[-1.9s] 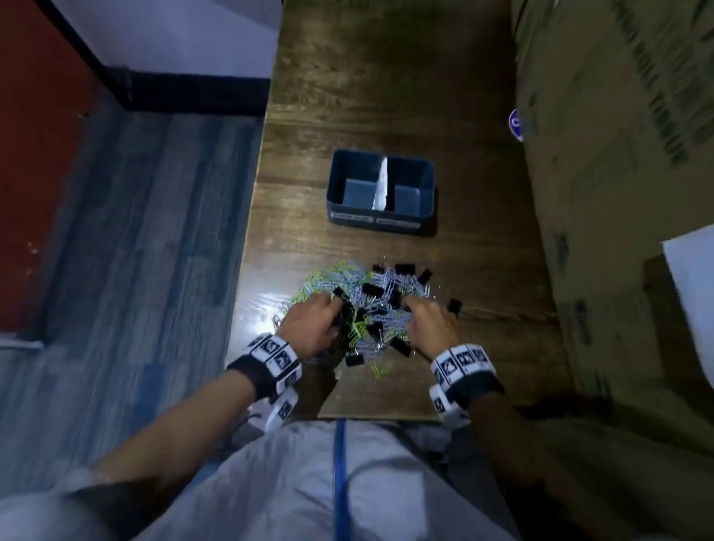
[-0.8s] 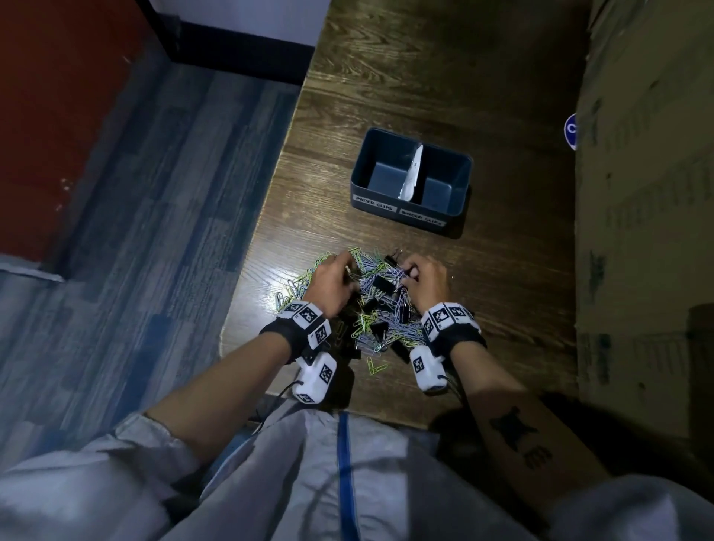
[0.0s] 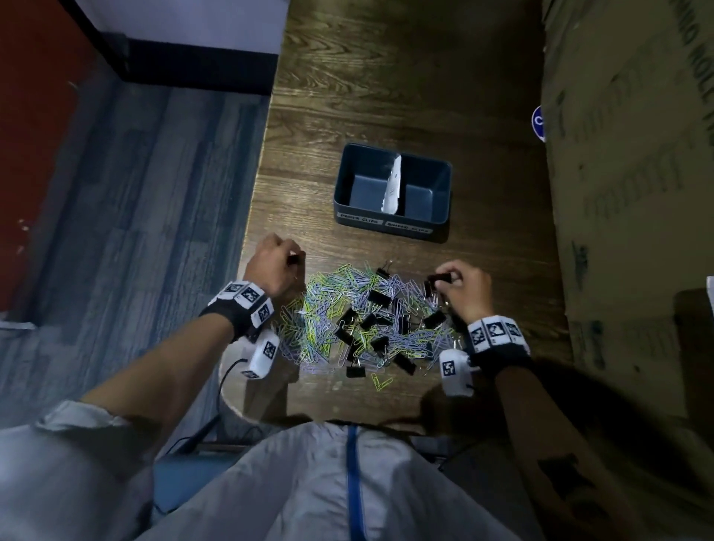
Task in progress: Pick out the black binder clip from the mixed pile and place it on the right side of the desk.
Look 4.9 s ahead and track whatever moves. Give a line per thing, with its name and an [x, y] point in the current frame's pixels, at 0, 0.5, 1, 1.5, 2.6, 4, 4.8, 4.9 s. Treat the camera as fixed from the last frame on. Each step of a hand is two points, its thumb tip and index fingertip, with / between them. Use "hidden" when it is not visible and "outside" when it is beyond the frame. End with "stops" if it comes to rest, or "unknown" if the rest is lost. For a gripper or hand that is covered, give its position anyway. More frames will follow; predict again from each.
small black binder clip: hidden hidden hidden [331, 272] [274, 263] stops
black binder clip: [441, 279] [491, 288] [507, 288] stops
small black binder clip: hidden hidden hidden [425, 286] [425, 287] [488, 281] [472, 271] [472, 271]
black binder clip: [434, 320] [434, 320] [434, 320] [434, 320] [434, 320] [434, 320] [425, 307] [423, 313]
left hand: [294, 269]/[297, 255] [377, 296]/[398, 262] [386, 281]/[385, 266] [316, 273]/[327, 268] [343, 285]/[346, 272] [264, 288]/[269, 273] [325, 322]/[322, 294] [343, 323]/[340, 298]
right hand: [439, 285]/[436, 272] [475, 308]/[479, 301] [436, 320]/[439, 307] [445, 325]/[443, 306] [429, 305]/[430, 278] [488, 290]/[491, 287] [421, 315]/[419, 292] [418, 328]/[414, 301]

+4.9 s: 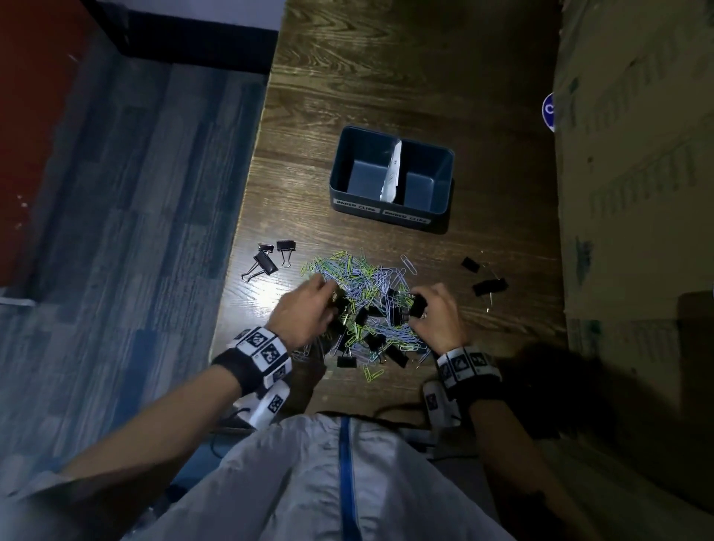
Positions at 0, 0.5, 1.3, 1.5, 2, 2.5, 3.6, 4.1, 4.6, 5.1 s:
black binder clip: hidden hidden hidden hidden [343, 261] [296, 248] stops
black binder clip: hidden hidden hidden hidden hidden hidden [295, 280] [264, 305] stops
black binder clip: [417, 306] [426, 299] [484, 302] [483, 294] stops
small black binder clip: hidden hidden [453, 350] [453, 349] [443, 348] [478, 302] [467, 310] stops
black binder clip: hidden hidden [439, 360] [439, 360] [439, 360] [439, 360] [470, 327] [495, 313] [493, 321] [493, 321]
black binder clip: [396, 356] [396, 356] [396, 356] [396, 356] [396, 356] [396, 356] [396, 356] [396, 356] [392, 340] [392, 338]
left hand: [335, 313]/[334, 287] [347, 308]/[350, 298] [391, 332]/[413, 303] [396, 319]/[407, 296] [346, 273]/[345, 257] [321, 277]/[319, 266] [296, 286]/[304, 271] [272, 313]/[269, 299] [326, 342]/[336, 308] [358, 323]/[365, 287]
right hand: [412, 320]/[410, 293] [416, 314]/[418, 291] [472, 311]/[482, 296] [443, 370]/[446, 340] [435, 362]/[437, 349] [482, 300]/[487, 294] [460, 338]/[461, 326] [489, 321]/[496, 305] [393, 356]/[403, 335] [389, 353]/[396, 332]

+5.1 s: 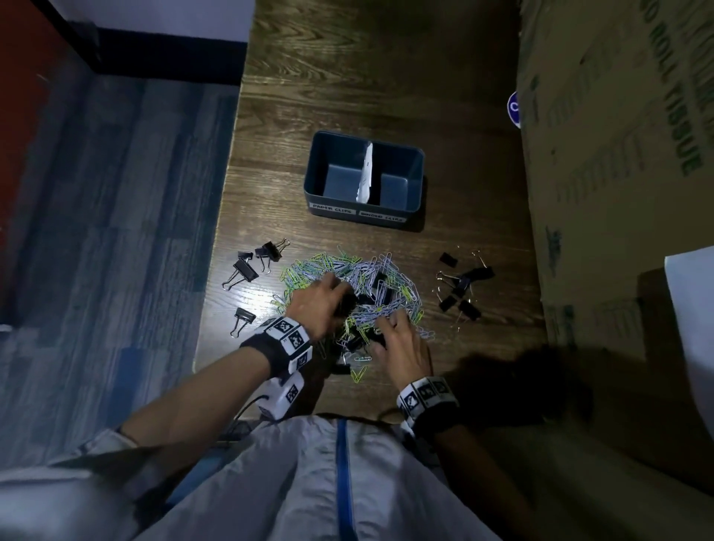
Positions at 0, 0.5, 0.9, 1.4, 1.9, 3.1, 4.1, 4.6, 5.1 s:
black binder clip: hidden hidden hidden [318, 279] [272, 243] [272, 265] stops
black binder clip: [376, 337] [380, 332] [382, 332] [382, 334] [398, 319] [465, 300] hidden hidden hidden
left hand: [341, 324]/[346, 288] [342, 309]/[341, 300] [335, 309]/[334, 301] [324, 286]/[322, 272] [268, 237]/[264, 231] [364, 319]/[370, 295] [369, 307]/[369, 285] [372, 324]/[375, 299] [374, 312]/[365, 289]
right hand: [374, 352]/[379, 330] [373, 343]/[383, 334] [389, 349]/[381, 327] [383, 351]/[380, 328] [387, 324]/[379, 309] [378, 331]/[375, 310] [452, 290]/[463, 275] [394, 343]/[406, 321] [371, 356]/[376, 330]

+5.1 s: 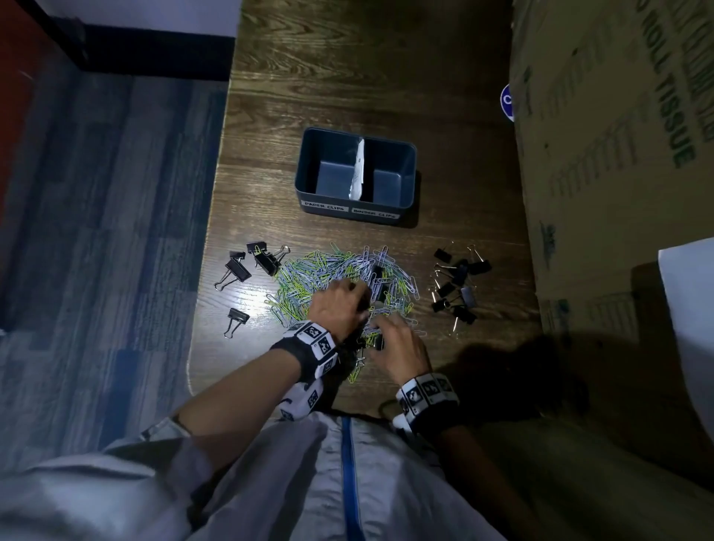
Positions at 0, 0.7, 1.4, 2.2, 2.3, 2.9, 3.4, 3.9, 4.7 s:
black binder clip: [270, 261] [270, 261] [270, 261] [270, 261] [270, 261] [270, 261] [251, 247] [234, 235] [238, 239]
black binder clip: [264, 264] [264, 264] [264, 264] [264, 264] [264, 264] [264, 264] [282, 262] stops
black binder clip: hidden hidden hidden [340, 298] [344, 295] [267, 224] stops
black binder clip: [378, 341] [391, 328] [417, 299] hidden hidden hidden hidden hidden hidden
black binder clip: hidden hidden hidden hidden hidden [381, 287] [391, 299] [396, 302] [399, 293]
left hand: [369, 309]/[360, 287] [357, 303]/[366, 285] [316, 281]/[322, 281] [330, 317]/[334, 292] [336, 314]/[339, 290] [267, 238]/[260, 224] [283, 292]/[289, 274] [248, 241]/[239, 231] [279, 320]/[281, 293]
right hand: [367, 353]/[371, 327] [376, 344]/[379, 329] [416, 308]/[414, 296] [402, 287]/[399, 270] [383, 290]/[379, 263] [379, 302]/[369, 288] [385, 309]/[388, 299] [388, 316]/[389, 306] [399, 302]/[399, 290]

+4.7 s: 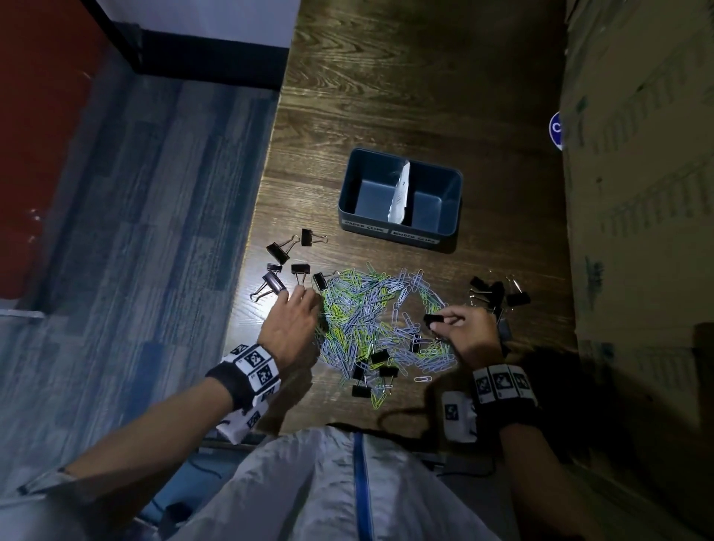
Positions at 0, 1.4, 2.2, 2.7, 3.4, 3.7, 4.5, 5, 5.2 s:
black binder clip: [320, 281] [323, 272] [296, 255] stops
black binder clip: hidden hidden hidden hidden hidden [360, 341] [347, 313] [336, 292] [306, 260]
black binder clip: [379, 356] [379, 356] [379, 356] [380, 352] [384, 339] stops
black binder clip: [433, 320] [446, 305] [506, 311] hidden hidden hidden hidden hidden hidden
black binder clip: [388, 371] [388, 371] [388, 371] [388, 371] [409, 355] [455, 332] [515, 306] hidden hidden
left hand: [309, 336]/[314, 309] [323, 281]/[327, 267] [315, 305]/[318, 286] [342, 386]/[371, 365] [357, 342]/[365, 333] [346, 320]/[354, 314] [366, 349]/[369, 329] [341, 298]/[335, 277] [312, 265]/[303, 250]
right hand: [433, 329]/[433, 317] [444, 314]/[445, 306] [496, 314]/[509, 306] [394, 385]/[391, 364] [399, 358]/[397, 353] [439, 335]/[442, 324] [502, 313]/[512, 298] [413, 355]/[414, 347] [411, 352]/[416, 334]

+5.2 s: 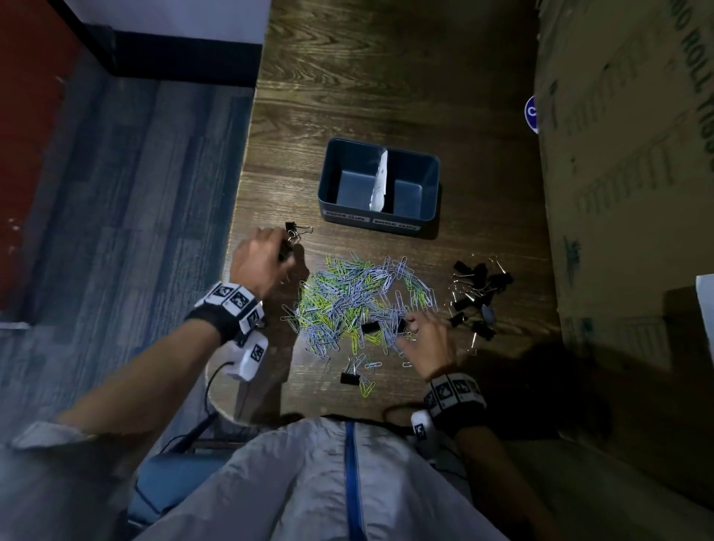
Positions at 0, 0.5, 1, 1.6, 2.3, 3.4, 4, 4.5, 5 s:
black binder clip: [286, 250] [304, 265] stops
black binder clip: [370, 327] [370, 327] [370, 323] [373, 322] [350, 330] [299, 289] [279, 295] [263, 300] [263, 300]
small black binder clip: [402, 326] [395, 322] [401, 313] [409, 310] [413, 309] [433, 298] [509, 298] [499, 302] [499, 302]
left hand: [294, 257]/[285, 242] [303, 324]/[299, 302] [350, 342]/[362, 315] [373, 331]/[367, 311] [338, 325]/[339, 312] [306, 297]/[311, 289] [273, 295]/[270, 288] [331, 334]/[335, 287] [351, 308]/[334, 277]
right hand: [398, 338]/[403, 320] [393, 335]/[400, 324] [395, 323]/[405, 318] [410, 319]/[409, 303] [407, 316]/[412, 307] [426, 304]/[432, 294] [498, 304]/[506, 293] [423, 346]/[437, 325] [392, 325]/[403, 298]

